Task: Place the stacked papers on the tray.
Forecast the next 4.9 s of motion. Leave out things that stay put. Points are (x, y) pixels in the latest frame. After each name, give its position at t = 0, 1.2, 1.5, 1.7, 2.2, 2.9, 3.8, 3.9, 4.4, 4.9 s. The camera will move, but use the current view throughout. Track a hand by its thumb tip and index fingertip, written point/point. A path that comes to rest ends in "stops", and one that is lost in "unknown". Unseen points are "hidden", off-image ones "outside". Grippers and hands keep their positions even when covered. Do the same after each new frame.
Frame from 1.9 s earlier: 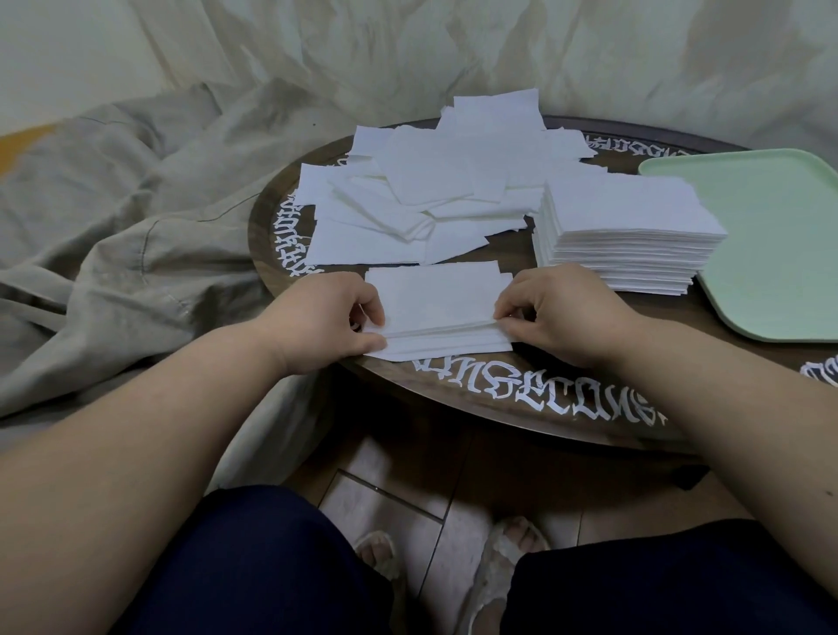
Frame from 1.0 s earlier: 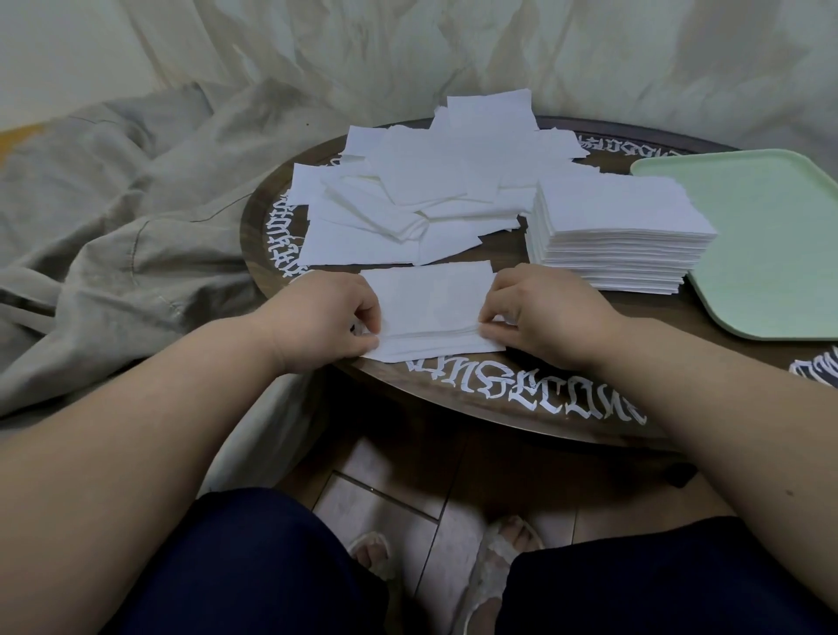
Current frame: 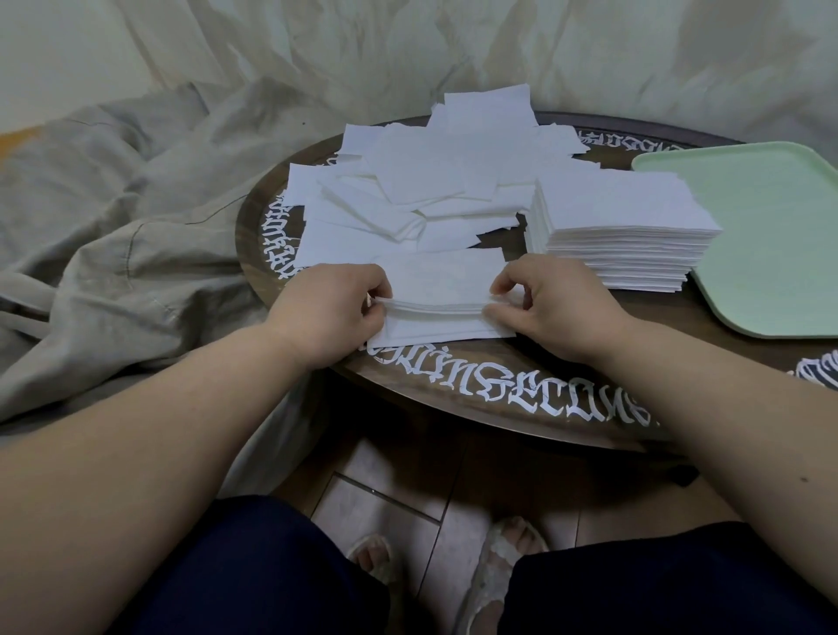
thin stack of white paper napkins: (441, 295) (456, 301) (455, 300) (456, 300) (447, 289) (437, 306) (439, 293) (440, 293) (430, 288) (444, 234)
left hand: (375, 300)/(386, 296) (393, 328)/(393, 326) (400, 335)/(392, 336) (405, 331)/(393, 329) (384, 279)/(382, 278) (371, 335)/(372, 331) (393, 322)/(381, 326) (392, 318)/(382, 323) (376, 263)/(359, 289) (420, 222)/(410, 173)
right hand: (486, 301)/(492, 290) (517, 314)/(515, 316) (513, 322)/(514, 319) (515, 310)/(516, 314) (523, 260)/(520, 257) (497, 320)/(496, 324) (496, 306)/(497, 312) (494, 305)/(498, 311) (471, 318)/(466, 311) (473, 227)/(497, 161)

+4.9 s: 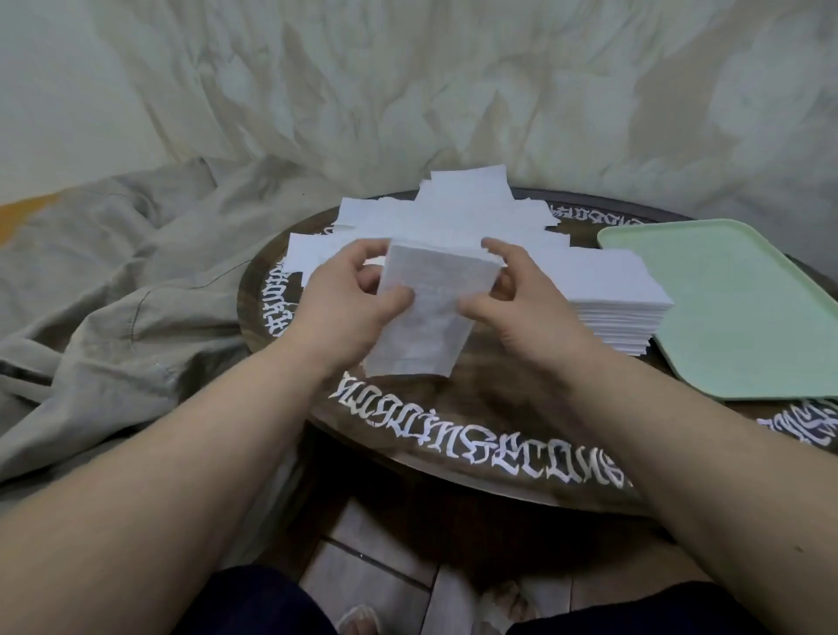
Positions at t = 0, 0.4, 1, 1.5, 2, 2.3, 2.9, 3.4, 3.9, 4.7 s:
thin stack of white paper napkins: (429, 308) (432, 314) (432, 322) (409, 309) (419, 365) (427, 362) (429, 361) (431, 361) (428, 360) (436, 360)
left hand: (408, 298)/(400, 255) (417, 321)/(425, 286) (425, 318)/(425, 287) (376, 286)/(384, 272) (363, 361)/(338, 364) (388, 407)/(371, 355) (398, 400)/(391, 376) (397, 387)/(393, 388) (393, 376)/(386, 378) (389, 379)/(387, 376)
right hand: (455, 303)/(475, 244) (456, 316)/(438, 296) (455, 324)/(438, 285) (458, 351)/(453, 340) (467, 380)/(483, 350) (477, 385)/(490, 363) (473, 383)/(481, 377) (471, 379)/(477, 379) (463, 374)/(474, 375) (479, 378)/(510, 380)

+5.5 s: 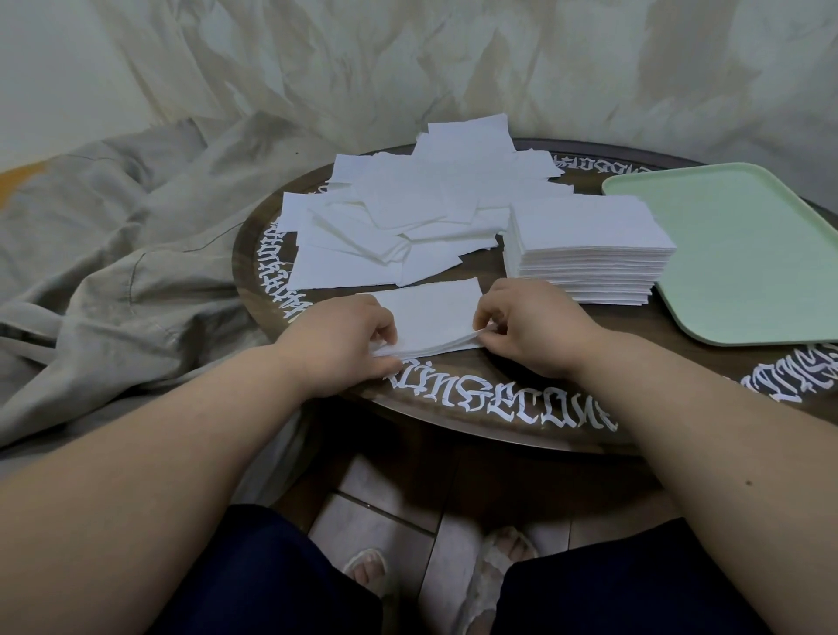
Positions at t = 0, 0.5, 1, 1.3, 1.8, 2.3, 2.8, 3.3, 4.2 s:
thin stack of white paper napkins: (426, 318) (421, 319) (428, 336) stops
bunch of loose white paper napkins: (350, 247) (350, 247) (350, 247) (350, 247) (338, 240) (316, 174) (360, 217) (374, 257) (388, 249)
left hand: (405, 357)/(394, 342) (387, 345)/(393, 327) (356, 258)/(349, 223) (337, 253)/(329, 224) (323, 260)/(322, 259) (332, 176)/(338, 201) (370, 223)/(380, 235) (384, 265)/(397, 271) (361, 265)/(371, 254)
right hand: (475, 330)/(475, 331) (463, 325)/(462, 328) (419, 248)/(421, 210) (365, 260)/(375, 228) (360, 272)/(379, 257) (371, 202)/(388, 214) (415, 243)/(409, 251) (425, 274)/(437, 302) (452, 242)/(436, 236)

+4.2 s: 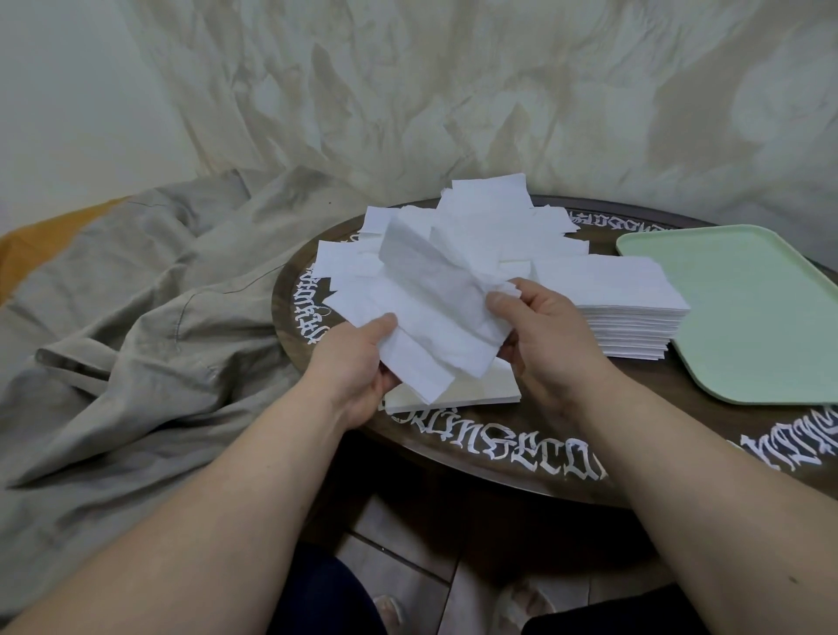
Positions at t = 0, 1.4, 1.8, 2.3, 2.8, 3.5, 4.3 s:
bunch of loose white paper napkins: (426, 308) (418, 321) (335, 307) (387, 310) (368, 323) (359, 315) (488, 335)
left hand: (396, 317)/(405, 307) (365, 305)/(375, 297) (302, 292)/(313, 289) (357, 295)/(365, 280) (340, 299)/(356, 292) (351, 317)/(356, 295) (456, 361)/(454, 341)
right hand: (481, 301)/(468, 296) (501, 315)/(492, 316) (503, 327)/(493, 322) (475, 312)/(481, 286) (514, 296)/(504, 294) (506, 268)/(509, 276) (526, 330)/(522, 328)

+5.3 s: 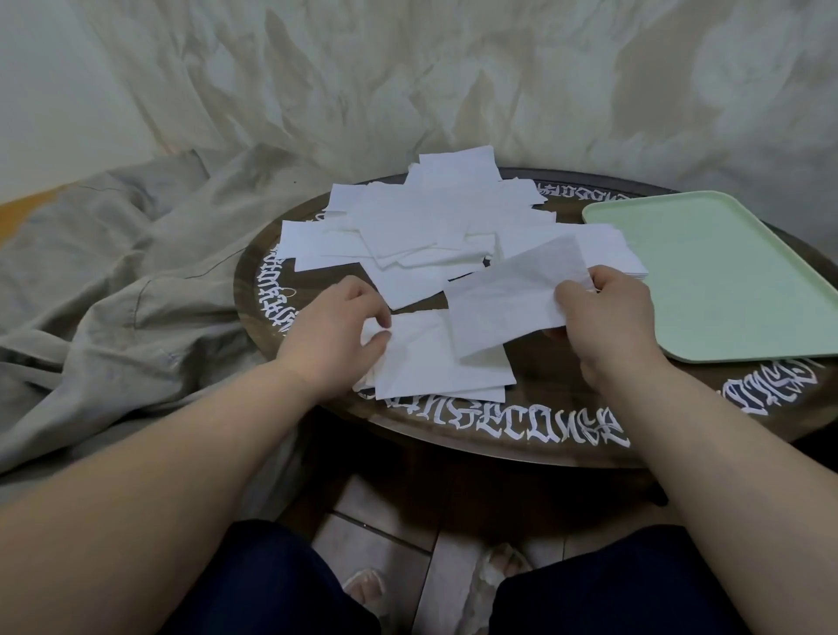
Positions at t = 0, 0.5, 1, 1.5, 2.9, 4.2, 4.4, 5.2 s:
bunch of loose white paper napkins: (516, 297) (485, 297) (435, 350) (439, 353) (441, 356) (442, 355) (436, 355) (422, 300)
left hand: (386, 332)/(386, 325) (378, 370)/(384, 338) (381, 381)/(384, 337) (397, 376)/(396, 361) (393, 367)/(392, 365) (389, 381)/(396, 363) (392, 378)/(390, 360) (358, 309)/(361, 305)
right hand: (563, 290)/(555, 298) (529, 294)/(516, 287) (477, 351)/(469, 349) (477, 354)/(471, 351) (489, 376)/(486, 356) (500, 369)/(496, 369) (488, 369)/(475, 360) (477, 298)/(474, 294)

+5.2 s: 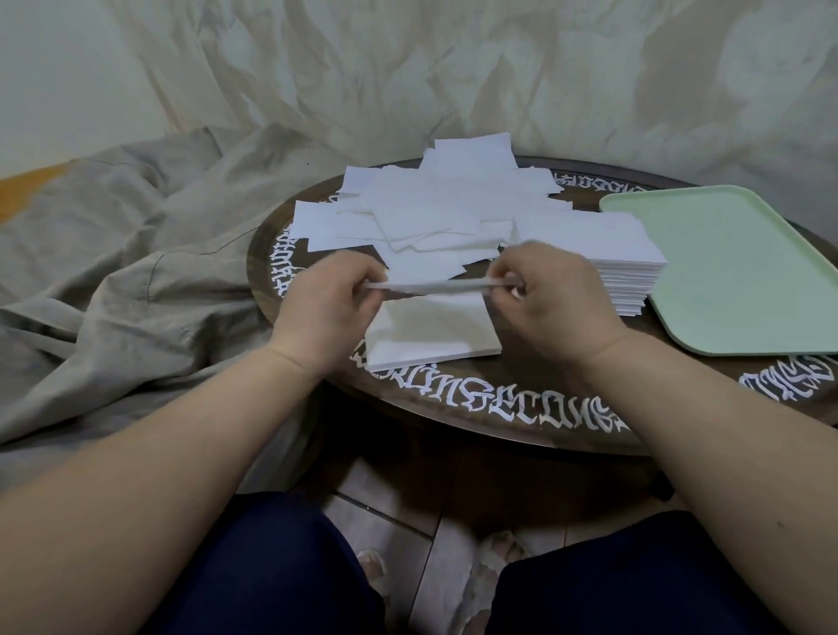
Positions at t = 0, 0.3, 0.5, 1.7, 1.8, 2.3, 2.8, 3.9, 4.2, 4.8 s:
bunch of loose white paper napkins: (439, 281) (420, 315) (424, 323) stops
white paper napkin: hidden hidden hidden (419, 206) (419, 206) (419, 206) (419, 206) (419, 206) (419, 206) (383, 197)
left hand: (375, 288)/(378, 284) (363, 338)/(369, 336) (386, 355)/(379, 344) (396, 364)/(368, 361) (393, 365)/(368, 362) (390, 363)/(364, 360) (392, 363)/(362, 361) (378, 289)/(376, 251) (372, 252)/(367, 219) (361, 174)/(375, 206)
right hand: (495, 280)/(492, 276) (473, 319)/(469, 320) (474, 327)/(470, 329) (474, 344)/(484, 343) (476, 344)/(484, 346) (477, 328)/(476, 333) (478, 338)/(476, 345) (439, 265)/(441, 227) (419, 245)/(415, 199) (410, 224)/(400, 225)

